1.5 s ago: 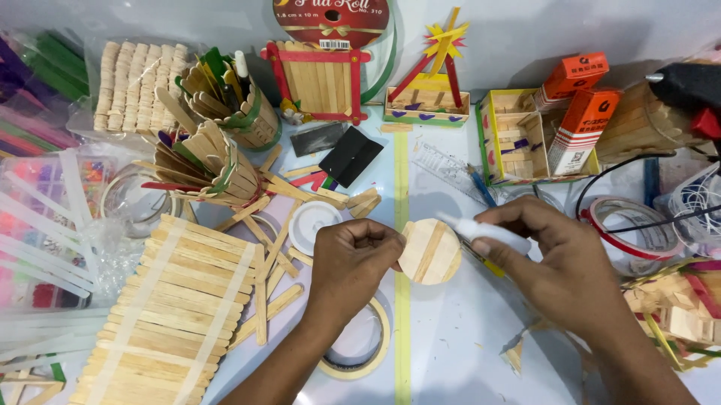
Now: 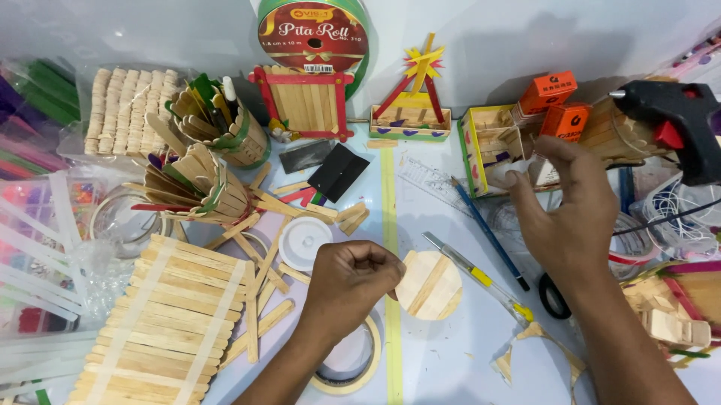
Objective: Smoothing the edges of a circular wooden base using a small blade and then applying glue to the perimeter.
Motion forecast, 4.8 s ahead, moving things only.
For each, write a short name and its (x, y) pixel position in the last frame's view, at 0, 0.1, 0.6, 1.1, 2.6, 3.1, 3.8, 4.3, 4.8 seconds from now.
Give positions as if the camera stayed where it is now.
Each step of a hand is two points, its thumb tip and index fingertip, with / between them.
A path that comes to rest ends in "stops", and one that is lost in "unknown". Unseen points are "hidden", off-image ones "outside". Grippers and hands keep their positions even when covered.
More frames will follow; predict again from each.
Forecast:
round wooden popsicle-stick base: (428, 285) (430, 287) (439, 298) (444, 287) (441, 284) (436, 278) (429, 260) stops
left hand: (396, 270)/(405, 277) (401, 273)/(406, 277) (414, 283)/(417, 286) (419, 271)/(424, 254) (422, 289)/(422, 261) (424, 287)/(416, 251) (416, 286)/(437, 277) (417, 281)/(430, 270) (413, 284)/(430, 277)
right hand: (516, 173)/(544, 143) (529, 169)/(561, 142) (427, 272)/(430, 278) (440, 260)/(440, 268) (436, 279)/(433, 280) (449, 287)/(443, 277) (445, 285)/(448, 275) (460, 276)/(460, 270) (457, 281)/(456, 273)

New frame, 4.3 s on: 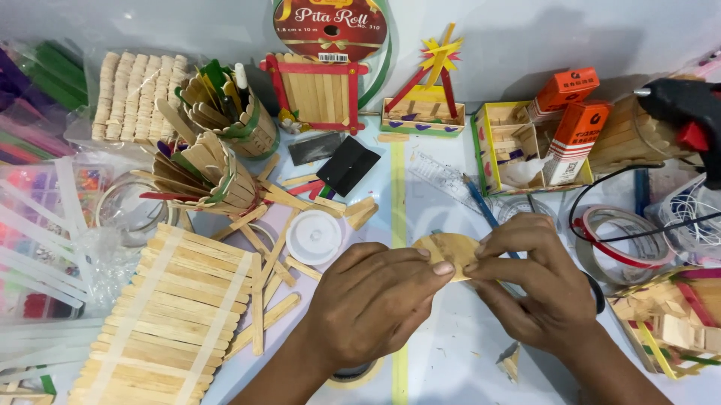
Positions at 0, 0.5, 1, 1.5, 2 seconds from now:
left hand: (428, 279)/(444, 268) (425, 283)/(444, 276) (431, 287)/(454, 279) stops
right hand: (471, 275)/(472, 269) (467, 280)/(468, 272) (452, 285)/(452, 274) (457, 291)/(458, 285) (458, 294)/(459, 284)

